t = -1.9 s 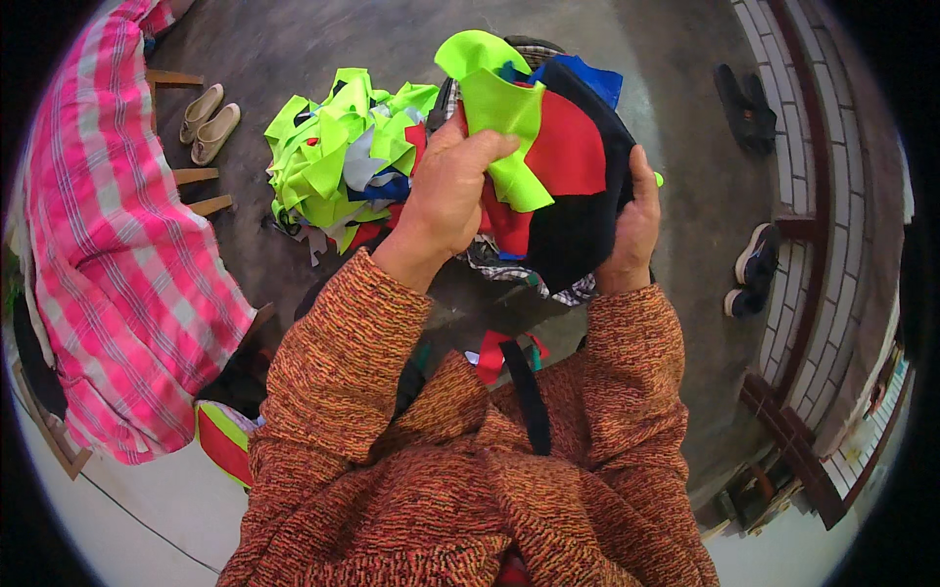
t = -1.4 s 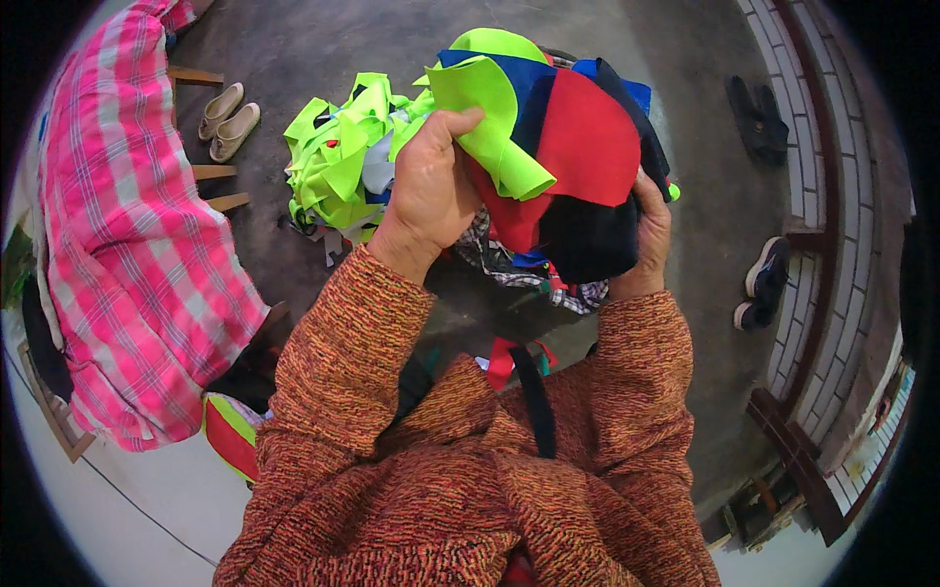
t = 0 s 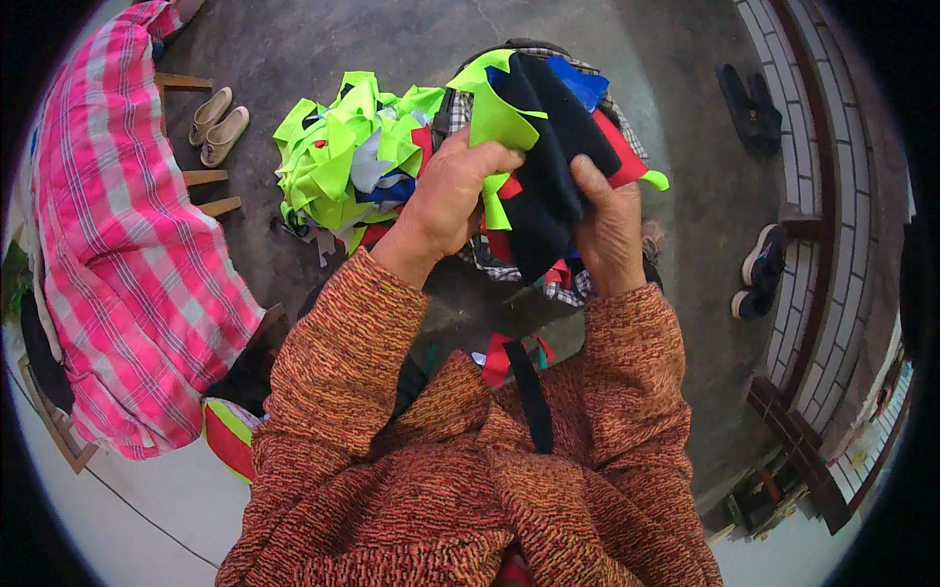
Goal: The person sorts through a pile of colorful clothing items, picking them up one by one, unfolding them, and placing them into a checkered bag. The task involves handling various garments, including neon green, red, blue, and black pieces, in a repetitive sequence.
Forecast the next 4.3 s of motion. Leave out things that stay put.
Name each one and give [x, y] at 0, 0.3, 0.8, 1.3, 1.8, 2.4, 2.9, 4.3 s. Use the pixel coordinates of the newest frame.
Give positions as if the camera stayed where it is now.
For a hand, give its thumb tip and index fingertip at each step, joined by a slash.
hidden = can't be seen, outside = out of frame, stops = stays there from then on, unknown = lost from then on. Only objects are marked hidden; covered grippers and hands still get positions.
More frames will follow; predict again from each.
bunch of black, red, blue and neon green fabric pieces: [543, 154] [552, 163] [544, 152] [529, 130] [536, 153] [339, 127] [325, 177] [325, 177]
left hand: [513, 150]/[523, 135] [486, 136]/[502, 129] [461, 112]/[470, 108] [486, 122]/[493, 111] [527, 129]/[527, 107] [321, 104]/[316, 82] [281, 120]/[249, 100] [528, 157]/[518, 134]
right hand: [588, 155]/[578, 120] [625, 142]/[603, 127] [660, 141]/[644, 125] [659, 150]/[652, 128] [498, 210]/[505, 172] [547, 190]/[537, 181] [601, 156]/[598, 144] [558, 200]/[567, 178]

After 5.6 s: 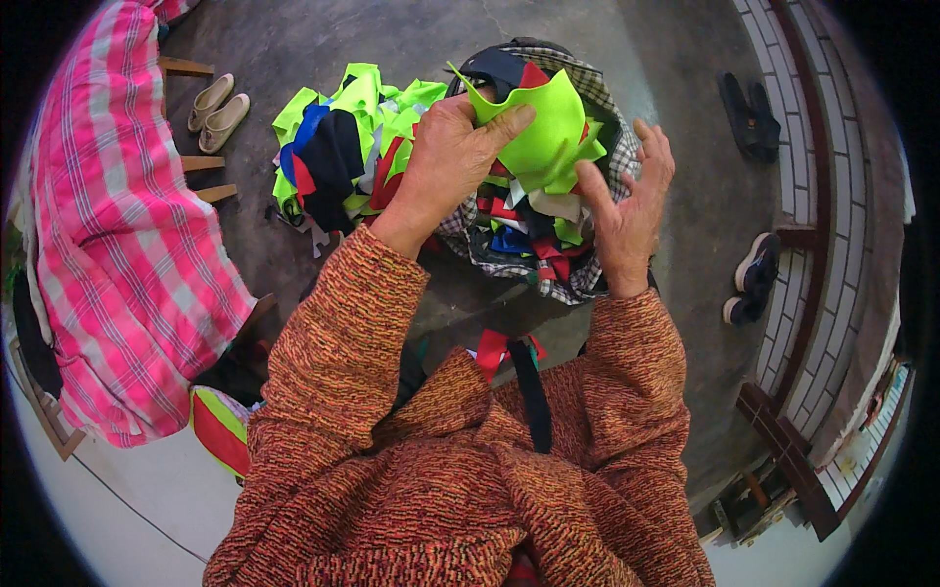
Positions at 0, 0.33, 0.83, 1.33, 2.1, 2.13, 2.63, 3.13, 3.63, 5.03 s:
bunch of neon green, black, grey, red and tan fabric pieces: [536, 125] [549, 126] [557, 160] [574, 155] [543, 140] [539, 138] [559, 148] [527, 133] [564, 143] [360, 131]
left hand: [535, 115]/[528, 116] [580, 164]/[577, 157] [518, 108]/[541, 110] [544, 131]/[534, 124] [370, 46]/[393, 51] [358, 44]/[382, 49] [468, 87]/[492, 95] [514, 113]/[543, 106] [509, 134]/[518, 105] [326, 81]/[296, 60]
right hand: [582, 169]/[634, 127] [523, 189]/[594, 114] [631, 153]/[596, 127] [644, 167]/[610, 132] [619, 179]/[632, 147] [611, 182]/[631, 150] [664, 163]/[636, 136] [552, 168]/[546, 120] [692, 161]/[661, 121] [583, 147]/[592, 132]

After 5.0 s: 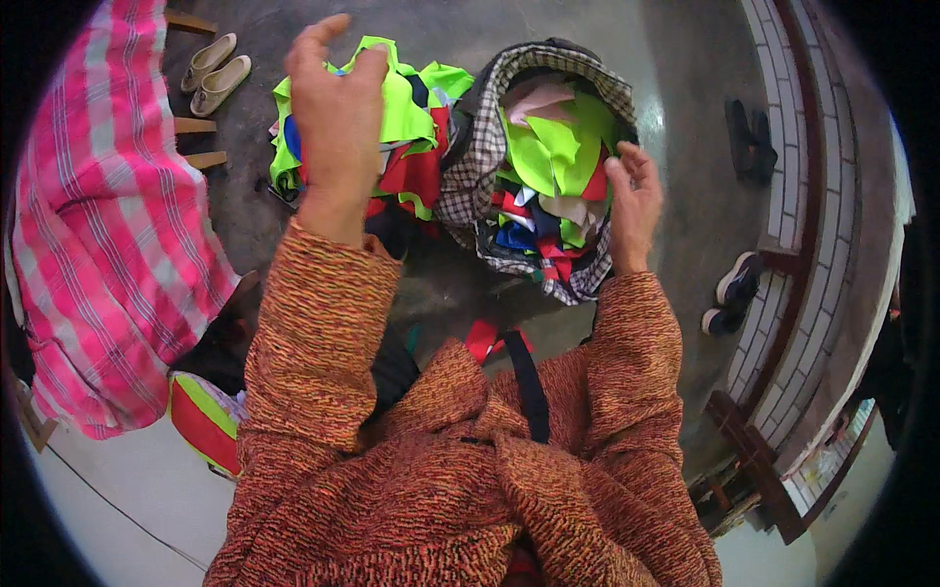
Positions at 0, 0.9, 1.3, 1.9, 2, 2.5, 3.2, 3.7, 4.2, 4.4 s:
bunch of blue, pink, red and neon green fabric pieces: [558, 139] [554, 157] [612, 161] [641, 180] [647, 177] [620, 145] [614, 142] [606, 137] [575, 145] [568, 146]
left hand: [378, 48]/[343, 20] [465, 76]/[451, 44] [479, 68]/[469, 50] [605, 122]/[596, 136] [620, 124]/[602, 158] [609, 135]/[607, 124] [550, 76]/[571, 102] [481, 33]/[536, 52] [557, 71]/[597, 103] [590, 128]/[588, 105]
right hand: [613, 159]/[621, 145] [544, 186]/[536, 165] [612, 200]/[615, 182] [670, 203]/[651, 169] [678, 204]/[657, 167] [647, 178]/[651, 147] [687, 172]/[669, 149] [711, 183]/[695, 163] [546, 207]/[565, 166] [540, 231]/[559, 178]

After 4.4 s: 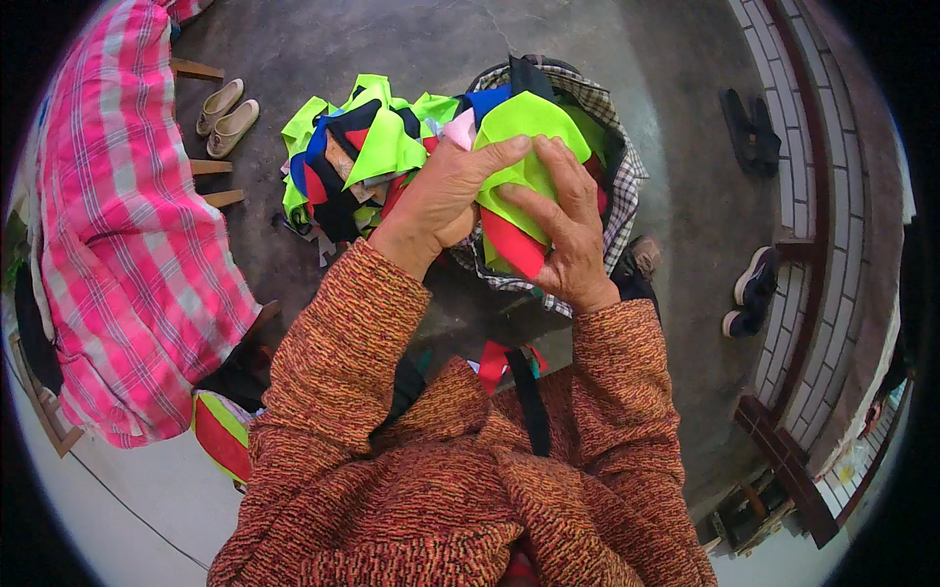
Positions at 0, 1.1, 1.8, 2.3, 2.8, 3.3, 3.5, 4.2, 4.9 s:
bunch of blue, pink, red and neon green fabric pieces: [526, 158] [367, 149] stops
bunch of neon green fabric with a grey piece: hidden hidden [529, 175] [580, 175] [590, 175] [610, 197] [596, 182] [561, 174] [485, 140]
left hand: [530, 137]/[532, 116] [367, 87]/[337, 64] [399, 101]/[379, 75] [434, 93]/[414, 68] [518, 137]/[509, 118] [549, 179]/[559, 145] [525, 160]/[530, 153] [470, 81]/[503, 103] [442, 71]/[479, 80]
right hand: [503, 243]/[513, 190] [545, 191]/[564, 168] [538, 193]/[527, 178] [609, 200]/[615, 171] [630, 199]/[638, 172] [641, 190]/[629, 170] [635, 178]/[631, 158] [674, 196]/[655, 172] [611, 166]/[595, 158]

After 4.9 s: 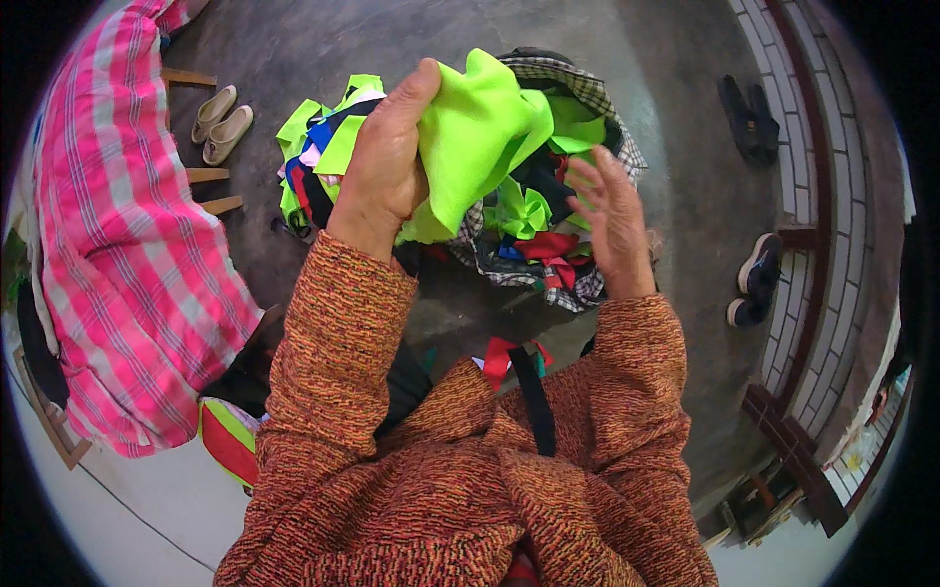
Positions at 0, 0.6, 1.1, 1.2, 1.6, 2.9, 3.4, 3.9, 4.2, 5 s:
bunch of neon green fabric with a grey piece: [477, 135] [563, 186] [582, 158] [557, 184] [546, 203] [552, 167] [546, 157] [569, 199] [371, 130] [339, 156]
left hand: [430, 67]/[468, 75] [510, 185]/[513, 169] [523, 167]/[521, 106] [526, 165]/[536, 106] [497, 124]/[484, 119] [433, 160]/[445, 126] [411, 92]/[408, 64] [553, 218]/[540, 192] [366, 72]/[372, 78] [295, 138]/[260, 126]
right hand: [607, 157]/[592, 149] [652, 162]/[643, 145] [633, 154]/[588, 139] [593, 157]/[555, 153] [601, 155]/[551, 152] [644, 152]/[635, 135] [655, 149]/[627, 135] [625, 164]/[598, 143] [665, 150]/[640, 144] [641, 147]/[625, 145]

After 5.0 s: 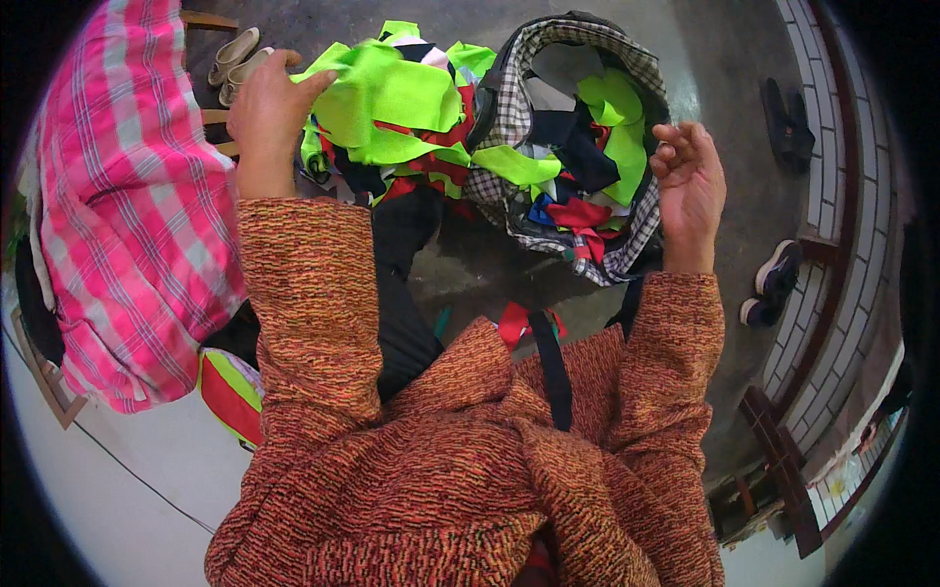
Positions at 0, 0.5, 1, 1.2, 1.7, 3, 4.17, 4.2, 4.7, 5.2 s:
small neon green fabric scrap: [517, 166] [512, 166] [466, 149] [401, 134] [401, 134] hidden hidden hidden hidden hidden
bunch of white, red, navy and neon green fabric pieces: [585, 154] [585, 154] [585, 154] [585, 154] [586, 151] [614, 189] [638, 131] [640, 130] [642, 125] [628, 128]
left hand: [329, 72]/[290, 58] [381, 26]/[355, 20] [369, 25]/[342, 19] [374, 24]/[348, 19] [397, 24]/[371, 19] [584, 147]/[580, 82] [618, 117]/[625, 133] [622, 118]/[624, 134] [584, 80]/[601, 84] [569, 52]/[589, 66]
right hand: [700, 132]/[684, 126] [533, 187]/[548, 154] [484, 162]/[496, 148] [475, 142]/[493, 109] [597, 171]/[623, 133] [648, 167]/[661, 147] [646, 162]/[649, 130] [646, 164]/[649, 132] [677, 158]/[670, 141] [705, 154]/[687, 131]

